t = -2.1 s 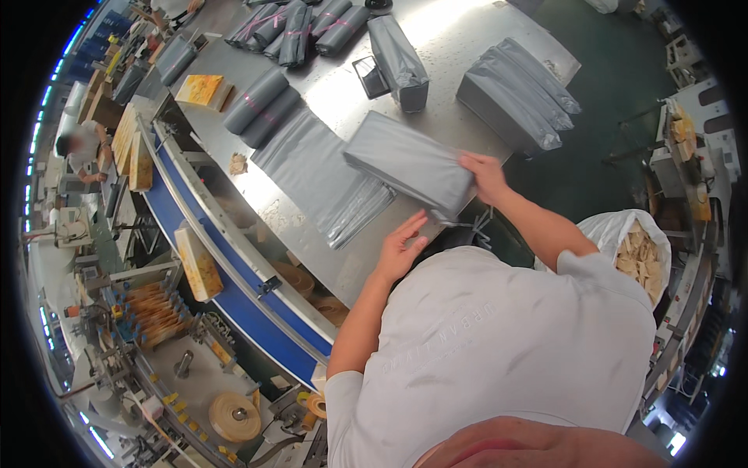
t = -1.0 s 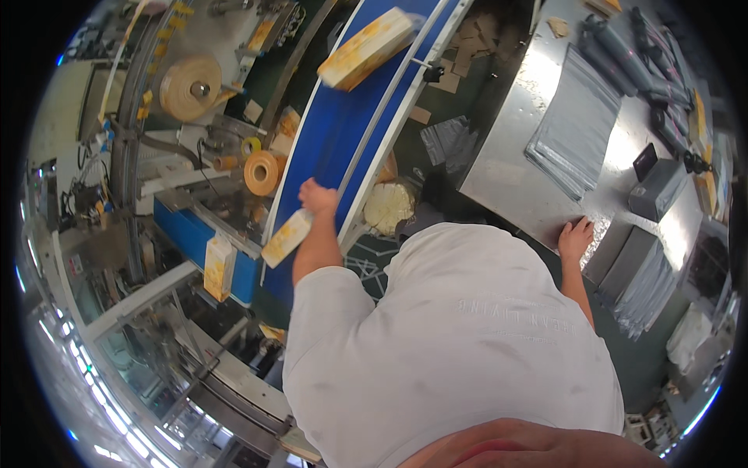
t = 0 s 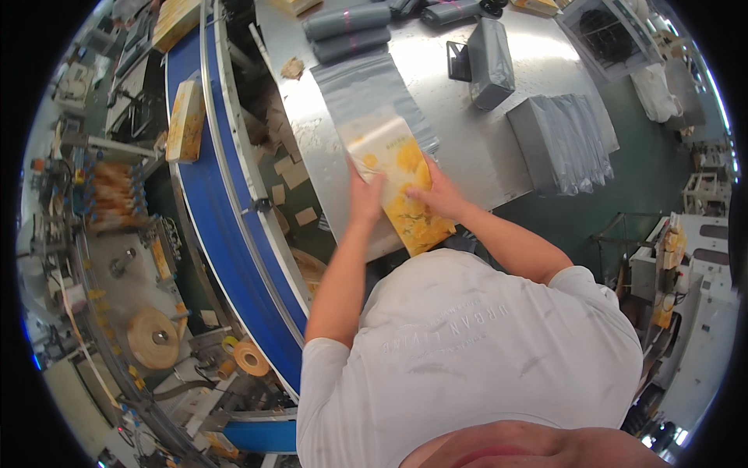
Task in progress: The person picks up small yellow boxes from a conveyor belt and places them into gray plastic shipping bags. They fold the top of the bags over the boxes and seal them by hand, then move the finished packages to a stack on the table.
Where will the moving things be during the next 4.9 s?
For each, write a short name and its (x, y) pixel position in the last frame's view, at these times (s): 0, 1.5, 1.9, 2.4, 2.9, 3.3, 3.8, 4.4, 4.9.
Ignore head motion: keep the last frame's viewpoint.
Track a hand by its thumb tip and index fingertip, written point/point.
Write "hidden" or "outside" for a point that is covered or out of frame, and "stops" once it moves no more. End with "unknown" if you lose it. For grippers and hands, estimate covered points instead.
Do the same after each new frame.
yellow floral box: (400, 184) (409, 197) (409, 197) hidden hidden hidden hidden hidden hidden
gray plastic shipping bag: (368, 99) (383, 113) (401, 171) (394, 144) (402, 152) (400, 136) (397, 125) (502, 151) (532, 151)
left hand: (376, 176)/(352, 158) (367, 167)/(362, 165) (387, 242)/(384, 243) (384, 230)/(383, 229) (382, 238)/(383, 224) (380, 220)/(388, 212) (361, 172)/(356, 179) (453, 223)/(457, 208) (413, 234)/(413, 225)
right hand: (413, 186)/(414, 158) (428, 167)/(432, 168) (450, 220)/(449, 221) (393, 225)/(390, 218) (509, 273)/(510, 270) (453, 197)/(437, 196) (427, 157)/(431, 156) (520, 190)/(522, 176) (490, 165)/(499, 145)

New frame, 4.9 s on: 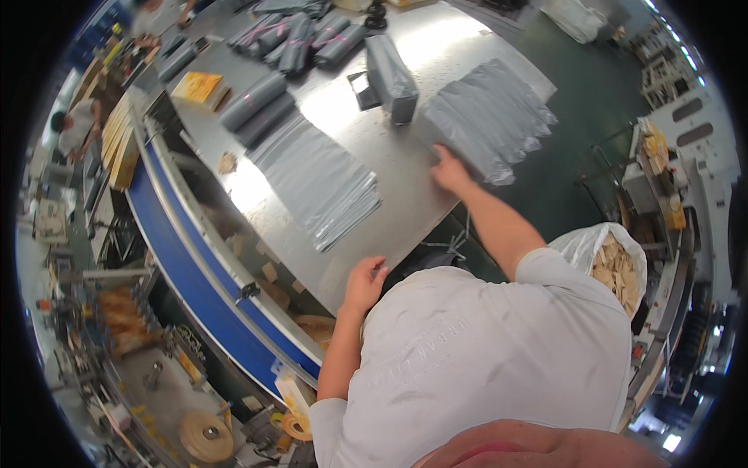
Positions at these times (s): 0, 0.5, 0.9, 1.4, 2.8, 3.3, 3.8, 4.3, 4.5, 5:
yellow floral box: (292, 398) (252, 380) (225, 327) (200, 304) (377, 231) (372, 237) hidden hidden hidden hidden
gray plastic shipping bag: (316, 179) (316, 179) (316, 179) (316, 179) (302, 174) (315, 169) (333, 207) stops
left hand: (382, 269)/(380, 261) (286, 377)/(266, 381) (256, 342)/(234, 346) (219, 312)/(192, 314) (359, 223)/(332, 215) (336, 229)/(331, 229) (357, 270)/(352, 273) (361, 277)/(361, 277) (363, 278)/(363, 278) (355, 275)/(357, 266)
right hand: (431, 172)/(432, 149) (422, 193)/(418, 175) (426, 221)/(419, 205) (415, 231)/(408, 219) (366, 184)/(359, 180) (380, 203)/(383, 202) (414, 244)/(416, 241) (365, 275)/(360, 270) (377, 280)/(377, 275) (428, 224)/(408, 221)

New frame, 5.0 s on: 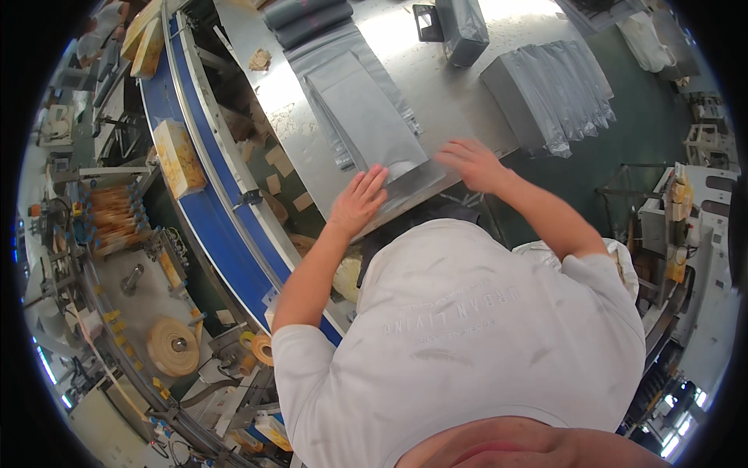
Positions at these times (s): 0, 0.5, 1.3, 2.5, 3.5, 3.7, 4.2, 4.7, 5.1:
gray plastic shipping bag: (368, 121) (364, 103) (488, 107) (505, 106) stops
yellow floral box: hidden hidden hidden (241, 248) (383, 167) (391, 175) (395, 171) (394, 168) hidden
gray plastic shipping bag: hidden hidden (350, 82) (350, 82) (350, 82) (344, 69) (349, 79) (353, 80) (370, 124)
left hand: (373, 200)/(378, 192) (356, 174)/(352, 177) (422, 185)/(422, 175) (254, 261)/(235, 261) (352, 125)/(325, 115) (362, 133)/(349, 113) (385, 154)/(357, 135) (356, 150)/(350, 147) (372, 199)/(368, 200)
right hand: (463, 171)/(445, 161) (417, 140)/(415, 144) (506, 162)/(511, 138) (467, 159)/(468, 145) (401, 127)/(391, 113) (398, 120)/(383, 104) (405, 122)/(395, 110) (410, 133)/(413, 132) (438, 178)/(439, 178)

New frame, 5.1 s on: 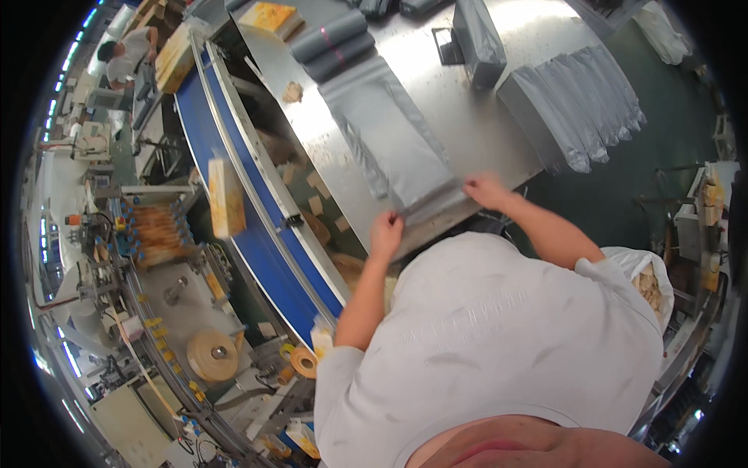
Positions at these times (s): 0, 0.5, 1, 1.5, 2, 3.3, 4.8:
gray plastic shipping bag: (400, 152) (394, 140) (401, 149) (386, 135) (385, 131) (529, 114) (538, 125)
yellow floral box: hidden hidden hidden hidden hidden (330, 357) (417, 196)
left hand: (406, 223)/(402, 225) (404, 222)/(402, 220) (401, 233)/(397, 225) (395, 213)/(397, 209) (372, 173)/(364, 176) (387, 236)/(384, 230) (395, 167)/(368, 156)
right hand: (467, 201)/(468, 201) (405, 220)/(405, 215) (546, 245)/(547, 240) (453, 176)/(443, 180) (426, 144)/(433, 139) (522, 139)/(530, 114) (432, 189)/(429, 169)

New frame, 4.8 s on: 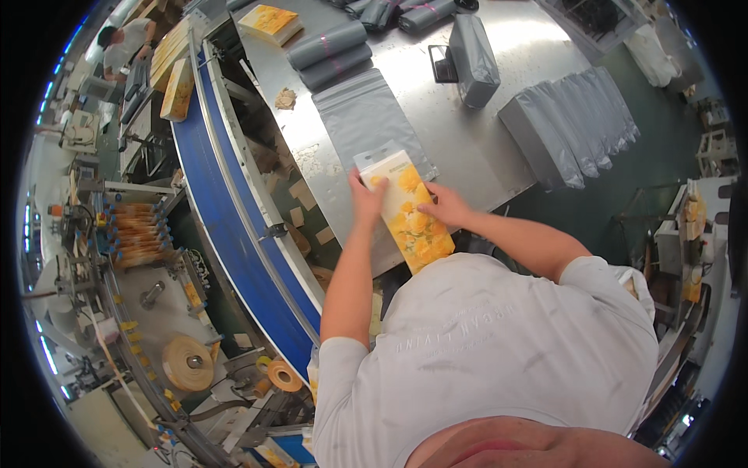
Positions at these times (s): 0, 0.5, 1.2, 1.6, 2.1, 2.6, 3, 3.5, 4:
yellow floral box: (407, 211) (423, 219) (414, 217) (414, 217) hidden hidden hidden hidden hidden
gray plastic shipping bag: (365, 119) (400, 93) (367, 128) (393, 168) (388, 159) (415, 179) (386, 154) (383, 148) (382, 164)
left hand: (384, 181)/(358, 168) (399, 185)/(389, 163) (368, 200)/(360, 197) (391, 240)/(387, 240) (393, 243)/(395, 239) (416, 241)/(408, 227) (404, 222)/(386, 201) (394, 227)/(394, 230) (383, 240)/(388, 230)
right hand: (420, 204)/(418, 184) (427, 179)/(407, 153) (424, 177)/(425, 176) (456, 218)/(456, 217) (401, 243)/(395, 235) (492, 249)/(496, 248) (437, 220)/(423, 207) (411, 228)/(410, 223) (484, 213)/(466, 207)

